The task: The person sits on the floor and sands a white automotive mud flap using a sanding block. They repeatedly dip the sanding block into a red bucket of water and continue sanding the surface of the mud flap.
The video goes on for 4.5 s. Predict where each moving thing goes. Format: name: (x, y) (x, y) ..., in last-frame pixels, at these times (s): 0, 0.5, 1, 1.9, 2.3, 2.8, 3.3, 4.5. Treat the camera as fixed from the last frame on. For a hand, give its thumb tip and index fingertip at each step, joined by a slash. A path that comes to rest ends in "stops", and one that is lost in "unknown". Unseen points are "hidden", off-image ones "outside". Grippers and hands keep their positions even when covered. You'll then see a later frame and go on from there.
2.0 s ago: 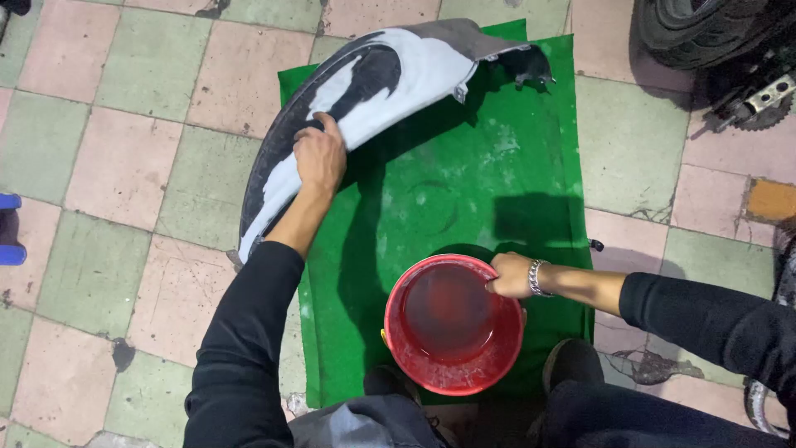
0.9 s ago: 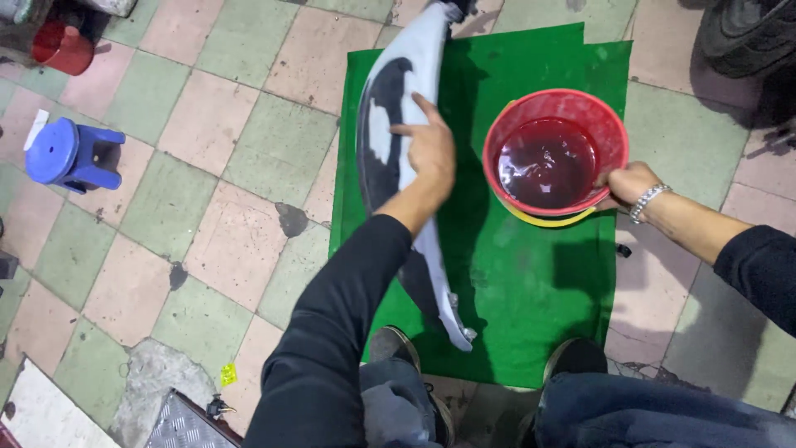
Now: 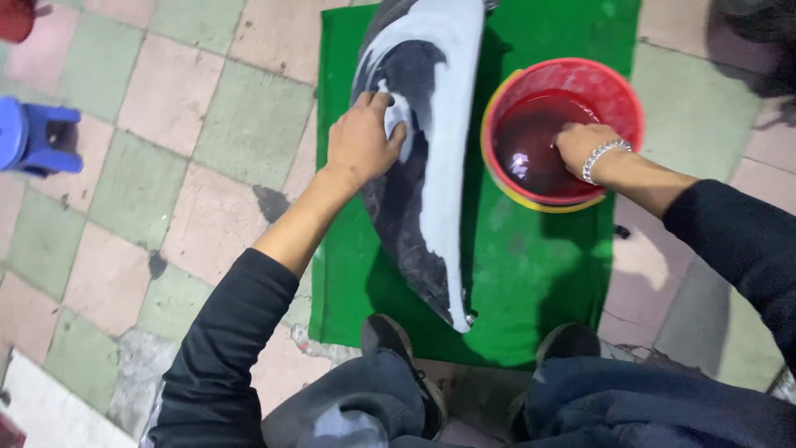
curved black and white plastic panel (mud flap): (420, 143) (418, 143) (398, 151) (399, 156) (390, 171) (385, 160) (383, 163) (379, 168)
small dark sandpaper block: (642, 95) (562, 123) (480, 152) (413, 193) (378, 193) (370, 136) (379, 141) (403, 199)
left hand: (401, 128)/(389, 106) (370, 145)/(362, 134) (479, 152)/(478, 143) (421, 206)/(418, 172) (393, 209)/(385, 184) (389, 154)/(375, 129) (397, 160)/(387, 133) (443, 188)/(443, 153)
right hand: (567, 162)/(565, 145) (564, 160)/(568, 159) (492, 154)/(503, 150) (443, 232)/(445, 210) (453, 227)/(450, 195) (442, 221)/(452, 208) (436, 228)/(436, 243) (487, 259)/(489, 244)

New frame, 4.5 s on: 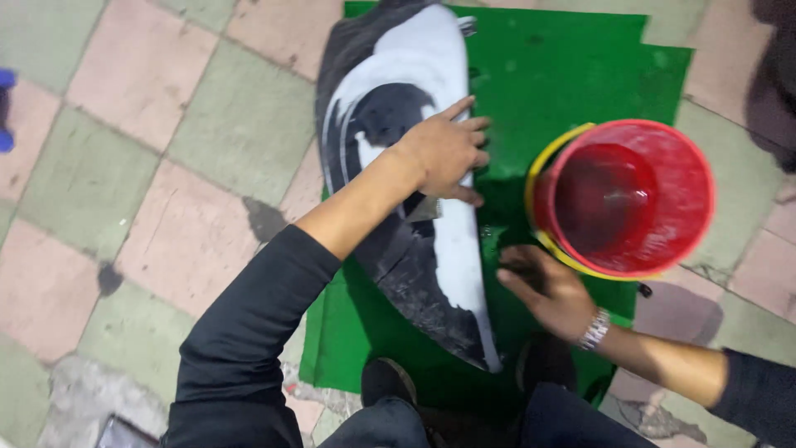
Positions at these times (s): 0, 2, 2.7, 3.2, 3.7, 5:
curved black and white plastic panel (mud flap): (404, 174) (511, 125) (572, 237) (583, 233) (583, 233) (599, 215)
small dark sandpaper block: (424, 207) (424, 207) (424, 207) (577, 208) (606, 162) hidden
right hand: (509, 281)/(511, 263) (668, 143)/(632, 148) (631, 239)/(615, 242) (583, 262)/(598, 211) (594, 193)/(600, 164) (450, 154)/(452, 158)

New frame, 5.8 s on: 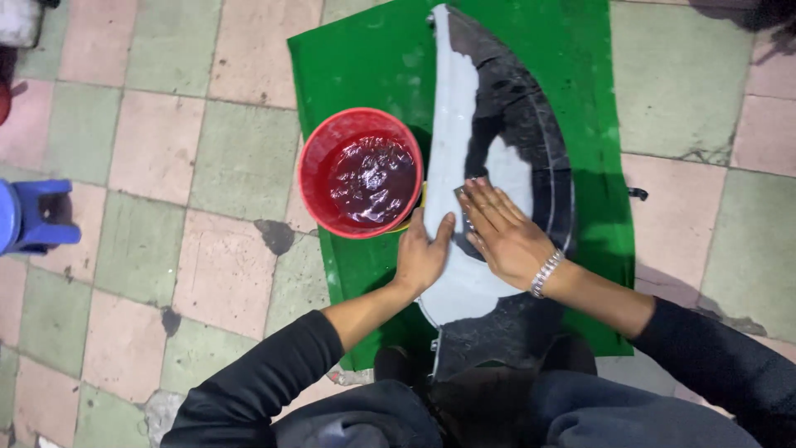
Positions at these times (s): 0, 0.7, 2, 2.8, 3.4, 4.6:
curved black and white plastic panel (mud flap): (500, 199) (484, 179) (480, 193) (478, 204) (472, 191) (474, 179)
small dark sandpaper block: (473, 205) (478, 176) (475, 191) (468, 206) (468, 203) (470, 211)
left hand: (454, 217)/(439, 219) (454, 214)/(428, 204) (428, 218)/(438, 223) (421, 228)/(428, 227) (414, 219)/(433, 238) (419, 218)/(441, 229)
right hand: (469, 233)/(459, 193) (455, 200)/(469, 163) (444, 230)/(461, 185) (435, 244)/(454, 195) (433, 231)/(450, 187) (425, 247)/(450, 197)

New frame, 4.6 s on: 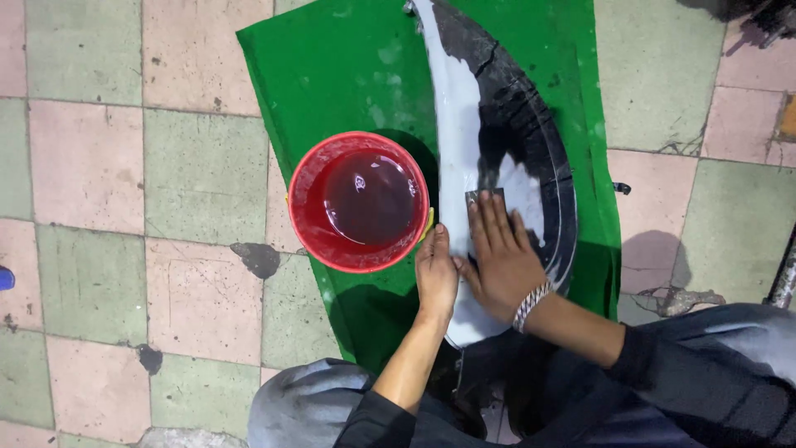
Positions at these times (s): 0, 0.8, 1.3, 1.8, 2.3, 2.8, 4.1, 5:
small dark sandpaper block: (485, 205) (491, 178) (496, 173) (479, 204) (495, 160) (480, 199) (496, 170) (495, 166)
right hand: (452, 259)/(472, 204) (461, 226)/(480, 173) (463, 217)/(486, 167) (454, 254)/(463, 201) (470, 197)/(489, 151) (454, 257)/(466, 198) (475, 209)/(490, 162) (462, 212)/(482, 162)

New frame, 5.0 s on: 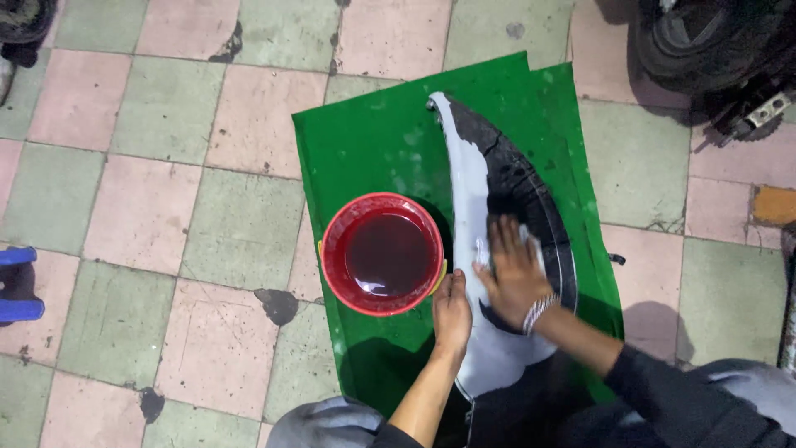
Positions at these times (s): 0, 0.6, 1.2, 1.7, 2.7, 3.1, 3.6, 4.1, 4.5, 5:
curved black and white plastic panel (mud flap): (507, 255) (508, 257) (510, 258) (513, 249) (512, 237) (514, 238) (516, 235) (516, 236) (517, 233) (516, 229)
small dark sandpaper block: (502, 231) (493, 246) (500, 248) (496, 257) (498, 248) (498, 253) (517, 230) (519, 222) (514, 244) (511, 257)
left hand: (459, 272)/(469, 294) (453, 278)/(458, 275) (456, 277)/(466, 276) (459, 271)/(472, 278) (460, 264)/(477, 281) (460, 263)/(477, 282) (458, 263)/(471, 280) (460, 264)/(474, 277) (461, 261)/(475, 279) (464, 261)/(481, 276)
right hand: (474, 269)/(491, 228) (477, 283)/(483, 243) (477, 286)/(494, 240) (473, 295)/(484, 254) (470, 291)/(487, 247) (473, 302)/(489, 258) (490, 262)/(509, 225) (490, 252)/(511, 218) (482, 279)/(503, 241) (478, 299)/(500, 257)

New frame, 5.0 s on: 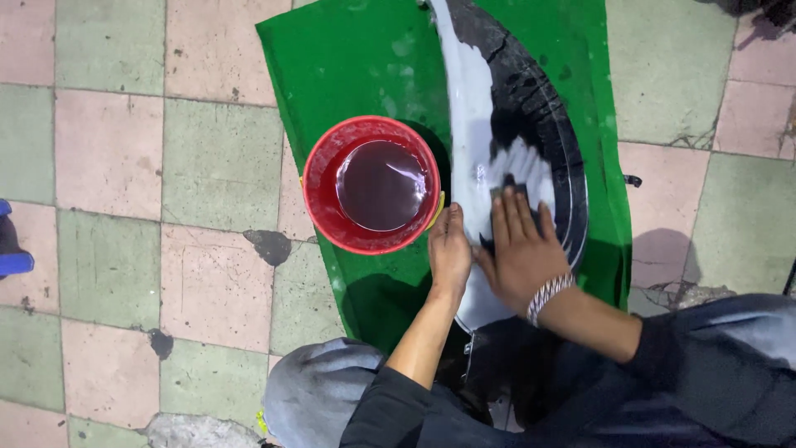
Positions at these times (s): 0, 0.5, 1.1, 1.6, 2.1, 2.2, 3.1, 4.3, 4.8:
small dark sandpaper block: (509, 200) (502, 191) (517, 158) (499, 209) (502, 210) (508, 184) (514, 178) (518, 195) (499, 224)
left hand: (457, 209)/(475, 223) (452, 205)/(467, 219) (456, 204)/(471, 217) (449, 200)/(462, 203) (448, 201)/(455, 200) (450, 200)/(460, 201) (455, 196)/(467, 199) (454, 205)/(467, 215) (454, 194)/(468, 205)
right hand: (473, 249)/(497, 200) (480, 235)/(491, 187) (485, 199)/(507, 149) (473, 264)/(491, 207) (475, 265)/(490, 210) (480, 240)/(500, 186) (484, 227)/(509, 171) (482, 241)/(514, 189) (472, 270)/(482, 222)

